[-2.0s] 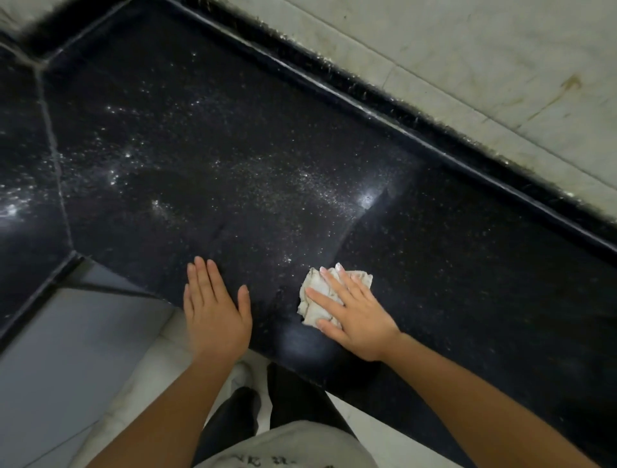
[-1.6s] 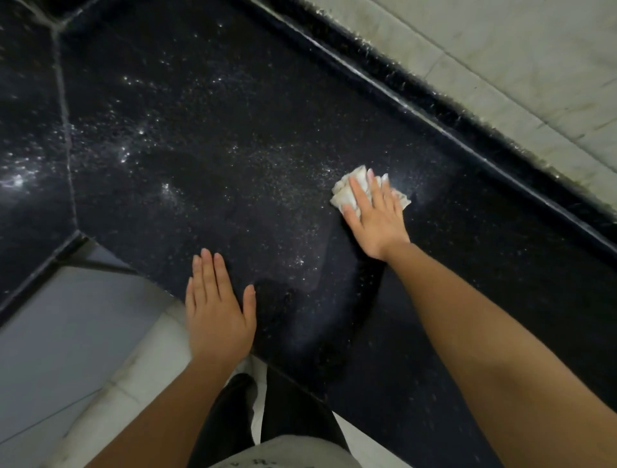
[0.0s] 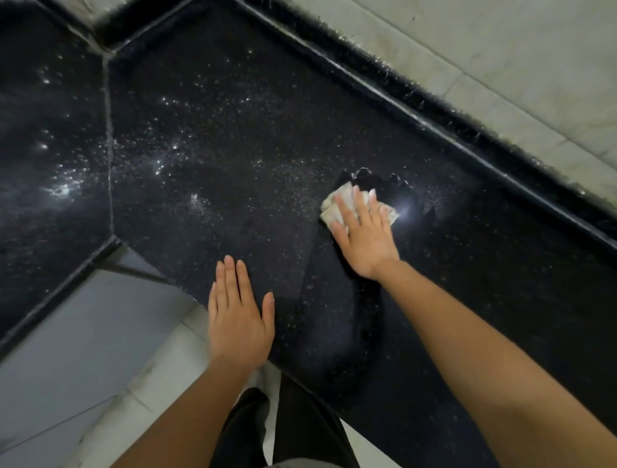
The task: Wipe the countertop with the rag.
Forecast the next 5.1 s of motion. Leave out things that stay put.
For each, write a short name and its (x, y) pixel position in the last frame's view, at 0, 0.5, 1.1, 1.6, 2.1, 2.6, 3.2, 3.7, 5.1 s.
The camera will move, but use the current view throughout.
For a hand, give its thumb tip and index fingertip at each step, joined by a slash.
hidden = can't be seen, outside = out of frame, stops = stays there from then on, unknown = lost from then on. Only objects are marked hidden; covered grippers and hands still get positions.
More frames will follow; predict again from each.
white rag: (356, 209) (383, 267) (484, 193) (393, 171) (539, 225) (452, 158) (464, 187) (441, 153) (310, 227)
left hand: (266, 292)/(235, 264) (322, 280)/(319, 239) (374, 235)/(368, 204) (374, 236)/(365, 204) (374, 236)/(367, 204) (373, 236)/(365, 205) (373, 236)/(365, 204) (372, 236)/(365, 204) (192, 241)/(167, 214)
right hand: (335, 223)/(340, 194) (364, 285)/(362, 249) (460, 189)/(475, 173) (377, 180)/(374, 155) (520, 219)/(534, 208) (426, 146)/(459, 148) (443, 191)/(454, 172) (416, 141)/(444, 139) (288, 244)/(291, 213)

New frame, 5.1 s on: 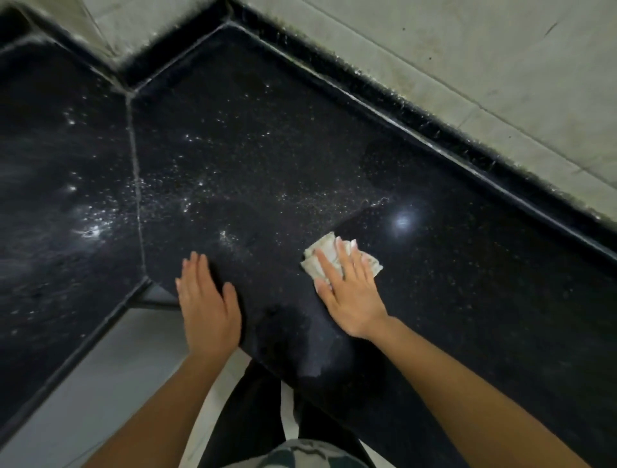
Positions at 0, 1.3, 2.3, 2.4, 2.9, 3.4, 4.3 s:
white rag: (338, 262) (347, 254) (331, 211) (332, 233) (385, 141) (330, 194) (371, 350)
left hand: (223, 280)/(199, 254) (221, 271)/(185, 257) (221, 271)/(185, 258) (222, 271)/(186, 258) (220, 269)/(186, 258) (221, 271)/(185, 258) (213, 286)/(188, 257)
right hand: (318, 280)/(318, 248) (336, 280)/(324, 250) (317, 234)/(310, 207) (328, 261)/(309, 235) (362, 145)/(373, 129) (311, 210)/(313, 185) (340, 342)/(368, 319)

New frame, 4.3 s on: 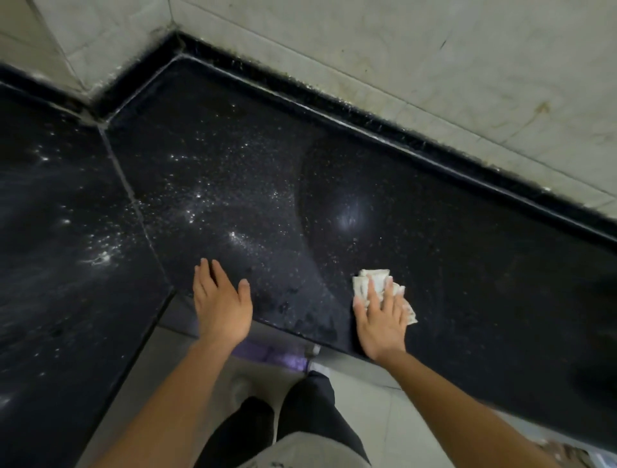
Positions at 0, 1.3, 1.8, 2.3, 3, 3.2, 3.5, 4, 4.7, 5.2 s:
white rag: (382, 296) (332, 289) (294, 193) (275, 275) (252, 187) (252, 231) (283, 212) (294, 143) (326, 133) (306, 147)
left hand: (241, 278)/(208, 259) (223, 293)/(191, 267) (222, 291)/(192, 270) (221, 290)/(192, 271) (219, 288)/(190, 270) (218, 288)/(190, 270) (243, 263)/(224, 246) (271, 210)/(254, 190) stops
right hand: (357, 298)/(372, 275) (312, 305)/(313, 274) (277, 206)/(278, 186) (270, 304)/(250, 282) (239, 201)/(236, 180) (245, 254)/(231, 231) (279, 233)/(263, 213) (282, 153)/(280, 138) (309, 137)/(314, 124) (296, 160)/(290, 143)

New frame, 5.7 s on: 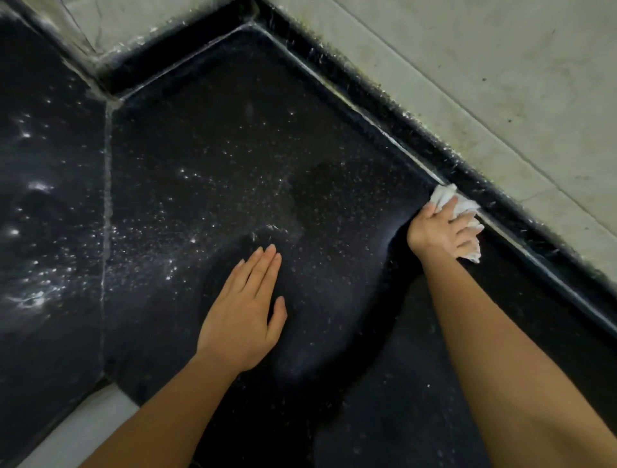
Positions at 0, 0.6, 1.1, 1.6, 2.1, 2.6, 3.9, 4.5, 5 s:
white rag: (456, 220) (338, 134) (304, 216) (299, 217) (345, 120) (253, 174) (243, 152) (285, 72) (240, 122)
left hand: (282, 296)/(273, 255) (281, 297)/(272, 256) (272, 296)/(278, 271) (180, 172)/(181, 146) (173, 118)/(177, 93) (173, 119)/(178, 92) (168, 114)/(177, 94) (169, 115)/(178, 95) (169, 112)/(174, 88)
right hand: (431, 205)/(453, 200) (314, 141)/(325, 118) (284, 234)/(279, 201) (275, 236)/(279, 202) (317, 118)/(337, 103) (231, 195)/(236, 165) (218, 171)/(230, 144) (259, 73)/(277, 60) (226, 138)/(227, 114)

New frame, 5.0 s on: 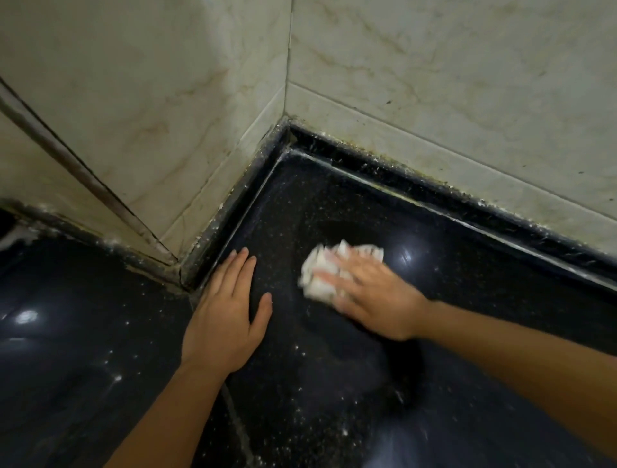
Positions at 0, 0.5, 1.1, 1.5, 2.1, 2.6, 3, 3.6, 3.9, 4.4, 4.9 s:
white rag: (337, 271) (287, 228) (434, 351) outside (421, 386) outside outside (314, 333) outside (344, 360) outside
left hand: (269, 292)/(252, 253) (257, 286)/(241, 249) (267, 344)/(258, 307) outside outside outside outside outside outside outside outside
right hand: (335, 297)/(315, 263) (273, 251)/(263, 221) (414, 374)/(403, 333) outside (403, 414)/(389, 366) outside/(322, 458) outside (295, 365)/(287, 320) outside (334, 396)/(320, 348) outside

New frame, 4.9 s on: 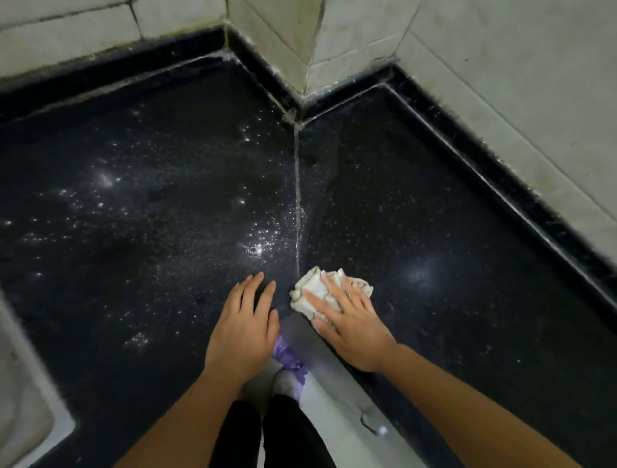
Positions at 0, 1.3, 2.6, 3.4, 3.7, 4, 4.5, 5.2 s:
white rag: (328, 293) (363, 319) (321, 151) (321, 137) (315, 195) (313, 271) (304, 161) (261, 224)
left hand: (272, 309)/(265, 288) (275, 306)/(267, 291) (236, 178)/(203, 153) (236, 180)/(203, 153) (236, 181)/(204, 155) (222, 190)/(203, 163) (176, 208)/(158, 184) (181, 212)/(160, 187)
right hand: (316, 320)/(305, 289) (350, 346)/(341, 314) (309, 162)/(304, 141) (307, 148)/(305, 129) (302, 214)/(295, 189) (308, 295)/(294, 268) (289, 172)/(290, 151) (249, 250)/(237, 224)

